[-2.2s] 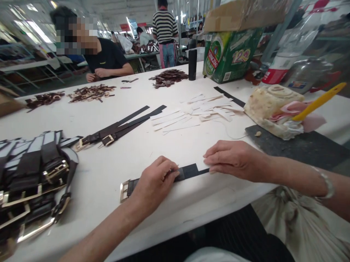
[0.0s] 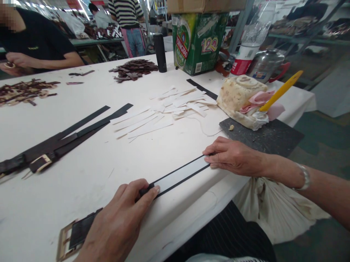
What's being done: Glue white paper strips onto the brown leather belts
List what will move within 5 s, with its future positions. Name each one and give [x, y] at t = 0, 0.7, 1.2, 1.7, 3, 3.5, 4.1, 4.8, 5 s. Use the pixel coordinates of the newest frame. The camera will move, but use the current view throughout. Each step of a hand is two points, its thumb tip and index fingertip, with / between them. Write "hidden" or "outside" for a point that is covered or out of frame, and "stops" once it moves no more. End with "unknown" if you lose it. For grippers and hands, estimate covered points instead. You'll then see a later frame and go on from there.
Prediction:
brown leather belt with gold buckle: [156, 188] [156, 197] hidden hidden hidden hidden hidden hidden hidden
brown leather belt with gold buckle: [66, 141] [66, 141] [66, 141] [63, 134] [160, 177] [157, 182] [157, 182] [165, 176] [160, 184]
white paper strip: [185, 172] [186, 182] hidden hidden hidden hidden hidden hidden hidden
white paper strip: hidden hidden hidden hidden [144, 123] [142, 119] [195, 173] [187, 154] [187, 168]
left hand: [137, 205]/[159, 189] [126, 217]/[117, 214] outside [17, 162]/[24, 158] [128, 139]/[129, 136] [134, 139]/[125, 139] [172, 224]/[156, 215] [155, 184]/[158, 179] [153, 194]/[156, 186]

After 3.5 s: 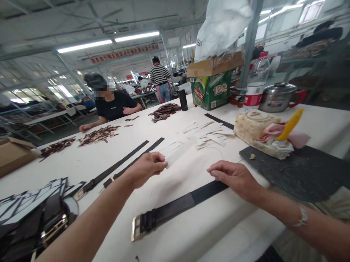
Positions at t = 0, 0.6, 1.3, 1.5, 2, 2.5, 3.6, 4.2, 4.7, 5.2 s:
brown leather belt with gold buckle: [189, 200] [189, 200] [194, 199] [191, 205] [187, 207] [186, 207] [188, 204] [184, 204] [181, 213] [13, 219]
white paper strip: [176, 151] [217, 192] [211, 178] [212, 192] [210, 194] [210, 192] [211, 193] [210, 192] [209, 202] hidden
left hand: [172, 165]/[165, 165] [203, 227]/[191, 223] [186, 205]/[188, 201] [185, 214]/[187, 208] [181, 215]/[189, 211] [181, 216]/[190, 209] [180, 217]/[192, 205] [183, 220]/[194, 209] [162, 229]/[153, 220] [64, 202]/[59, 198]
right hand: [212, 174]/[208, 172] [236, 173]/[231, 166] [215, 184]/[210, 186] [209, 198]/[207, 204] [204, 204]/[200, 207] [204, 205]/[201, 207] [227, 190]/[223, 192] [204, 221]/[199, 214] unknown

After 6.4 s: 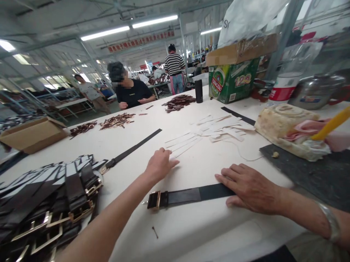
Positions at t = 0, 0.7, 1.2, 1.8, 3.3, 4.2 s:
white paper strip: [183, 151] [208, 163] [228, 167] [220, 183] [224, 186] [225, 185]
left hand: [177, 162]/[171, 155] [196, 165]/[188, 168] [221, 200]/[210, 199] [194, 193]/[196, 195] [196, 194]/[204, 193] [188, 198]/[203, 193]
right hand: [226, 204]/[217, 181] [224, 161]/[220, 165] [244, 152]/[238, 152] [229, 189]/[221, 189] [216, 192]/[218, 195] [239, 187]/[239, 189]

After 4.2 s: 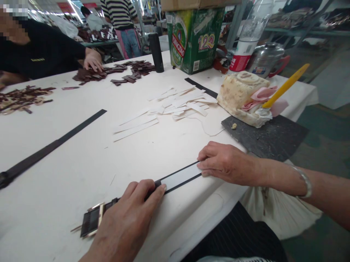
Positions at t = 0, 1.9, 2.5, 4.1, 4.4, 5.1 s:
brown leather belt with gold buckle: [49, 148] [38, 158] [138, 212] [157, 185] stops
white paper strip: hidden hidden hidden [176, 175] [178, 160] [185, 152]
white paper strip: hidden hidden hidden [159, 159] [175, 145] [181, 143]
left hand: [144, 204]/[165, 188] [40, 163]/[28, 163] [116, 229]/[107, 247] [164, 196]/[165, 208] [148, 151]/[152, 146] [159, 167]/[157, 166]

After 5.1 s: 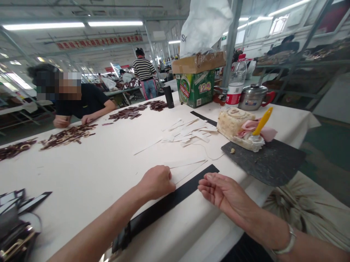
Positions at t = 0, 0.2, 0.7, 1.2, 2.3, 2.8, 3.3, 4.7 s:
white paper strip: [191, 172] [196, 168] [193, 176] [235, 158] [190, 188] [189, 187] [189, 187] [192, 184]
white paper strip: [188, 164] [193, 163] [202, 162] [196, 158] [194, 160] stops
left hand: [171, 186]/[170, 185] [176, 178]/[172, 181] [182, 173]/[180, 172] [182, 166]/[181, 167] [164, 209]/[172, 202] [165, 212]/[175, 202] [163, 211]/[176, 198] [160, 212]/[176, 198]
right hand: [207, 176]/[205, 179] [203, 173]/[201, 178] [203, 164]/[202, 168] [236, 154]/[233, 153] [201, 189]/[192, 188] [200, 187]/[191, 187] [198, 187]/[192, 189] [204, 181]/[201, 183]

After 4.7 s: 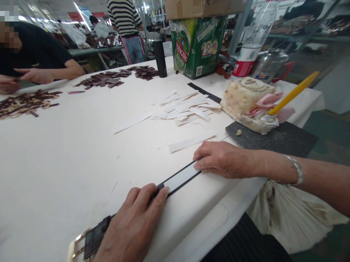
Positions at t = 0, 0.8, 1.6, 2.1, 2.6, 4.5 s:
left hand: [147, 208]/[169, 190] [144, 210]/[169, 190] [155, 201]/[159, 197] [154, 203]/[163, 189] [152, 203]/[163, 189] unknown
right hand: [204, 170]/[200, 171] [211, 159]/[208, 162] [174, 194]/[171, 190] [174, 196]/[167, 186] [172, 198]/[167, 185] unknown

